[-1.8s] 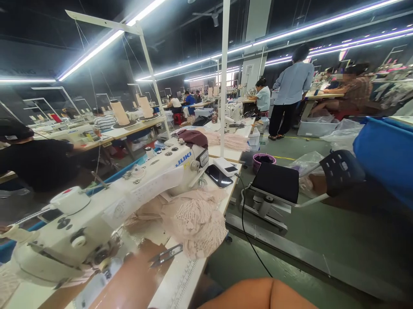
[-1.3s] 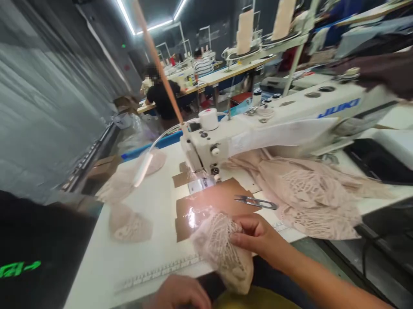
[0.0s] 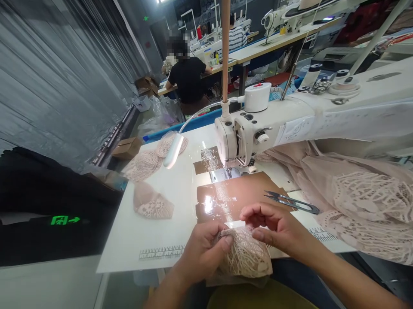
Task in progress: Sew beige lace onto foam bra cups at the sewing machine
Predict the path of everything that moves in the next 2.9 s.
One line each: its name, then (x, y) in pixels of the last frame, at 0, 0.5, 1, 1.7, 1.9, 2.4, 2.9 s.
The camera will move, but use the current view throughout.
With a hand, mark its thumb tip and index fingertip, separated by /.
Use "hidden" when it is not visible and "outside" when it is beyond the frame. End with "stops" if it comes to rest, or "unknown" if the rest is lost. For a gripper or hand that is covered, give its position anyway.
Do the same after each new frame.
beige lace bra cup: (241, 256) (246, 250) (225, 227) (219, 189) (219, 188) (216, 182) (214, 177)
left hand: (232, 237)/(230, 247) (238, 240)/(231, 232) (204, 202)/(202, 210) (238, 196)/(237, 201) (234, 189)/(236, 195) (229, 180)/(232, 180) (227, 178)/(232, 179)
right hand: (247, 233)/(242, 223) (240, 229)/(247, 234) (243, 209)/(245, 211) (245, 189)/(240, 195) (247, 191)/(238, 192) (245, 186)/(232, 180) (247, 187)/(232, 182)

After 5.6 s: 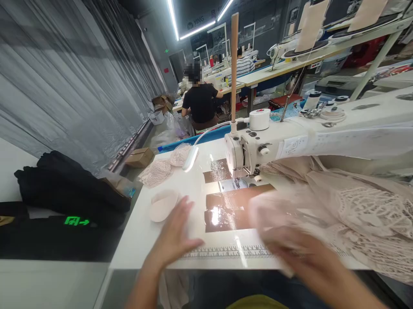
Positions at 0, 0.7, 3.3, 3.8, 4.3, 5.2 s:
beige lace bra cup: (279, 221) (244, 269) hidden (236, 201) (239, 223) (247, 261)
left hand: (200, 240)/(194, 204) (219, 272)/(220, 213) unknown
right hand: (260, 243)/(260, 245) (233, 250)/(222, 242) unknown

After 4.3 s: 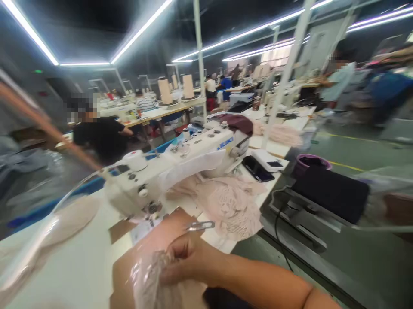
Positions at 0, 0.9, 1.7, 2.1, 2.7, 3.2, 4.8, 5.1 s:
beige lace bra cup: (155, 282) outside outside outside (132, 259) (130, 260) (134, 270) (144, 289)
left hand: (153, 292)/(153, 273) outside outside (127, 296)/outside (149, 247)/(155, 251) (149, 242)/(155, 245) (132, 282)/(146, 278) (141, 272)/(149, 255)
right hand: (163, 295)/(167, 279) (153, 299)/(162, 308) (149, 299)/(156, 298) (139, 287)/(147, 285) (162, 232)/(158, 244) (167, 236)/(160, 242) (160, 233)/(156, 237) unknown

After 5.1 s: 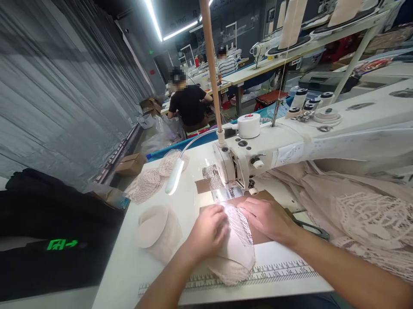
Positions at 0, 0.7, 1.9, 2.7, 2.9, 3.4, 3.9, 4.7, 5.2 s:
beige lace bra cup: (229, 242) (232, 237) (223, 224) (219, 225) (216, 222) (216, 219) (217, 219) (216, 218) (215, 221)
left hand: (227, 228)/(234, 219) (231, 215)/(236, 200) (225, 215)/(223, 223) (220, 225)/(229, 225) (220, 224)/(230, 224) (231, 223)/(230, 231) (233, 228)/(241, 225) (237, 229)/(246, 224) (232, 226)/(241, 213)

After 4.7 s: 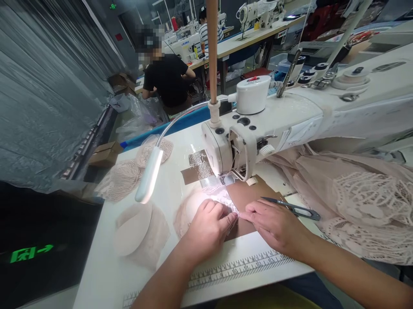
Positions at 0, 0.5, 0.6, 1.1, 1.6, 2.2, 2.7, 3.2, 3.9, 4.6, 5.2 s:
beige lace bra cup: (206, 211) (205, 214) (205, 214) (206, 214) (205, 213) (201, 202) (197, 192) (196, 191) (195, 190) (191, 185) (195, 181)
left hand: (230, 221)/(239, 214) (224, 218)/(234, 202) (224, 218)/(232, 200) (221, 211)/(230, 198) (215, 208)/(226, 191) (212, 202)/(224, 187) (210, 192)/(222, 183) (215, 197)/(225, 190) (214, 192)/(225, 185) (215, 190)/(225, 183) (215, 192)/(221, 183)
right hand: (254, 218)/(241, 220) (255, 216)/(241, 217) (255, 216)/(241, 217) (255, 217)/(240, 216) (253, 214)/(237, 210) (246, 203)/(236, 204) (241, 195)/(227, 190) (241, 194)/(225, 190) (240, 194)/(224, 191) (237, 196)/(233, 195) (235, 201)/(228, 194)

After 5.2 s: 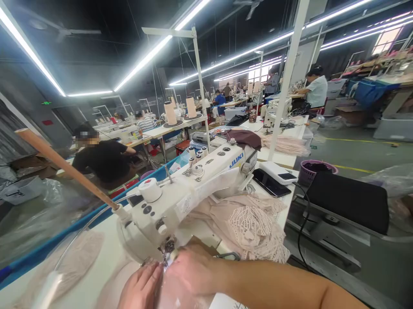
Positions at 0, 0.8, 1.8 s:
beige lace bra cup: (129, 285) (129, 291) (130, 301)
left hand: (159, 284)/(164, 266) (154, 285)/(162, 267) (153, 293)/(150, 274)
right hand: (180, 285)/(172, 278) (182, 279)/(173, 276) (180, 271)/(169, 275)

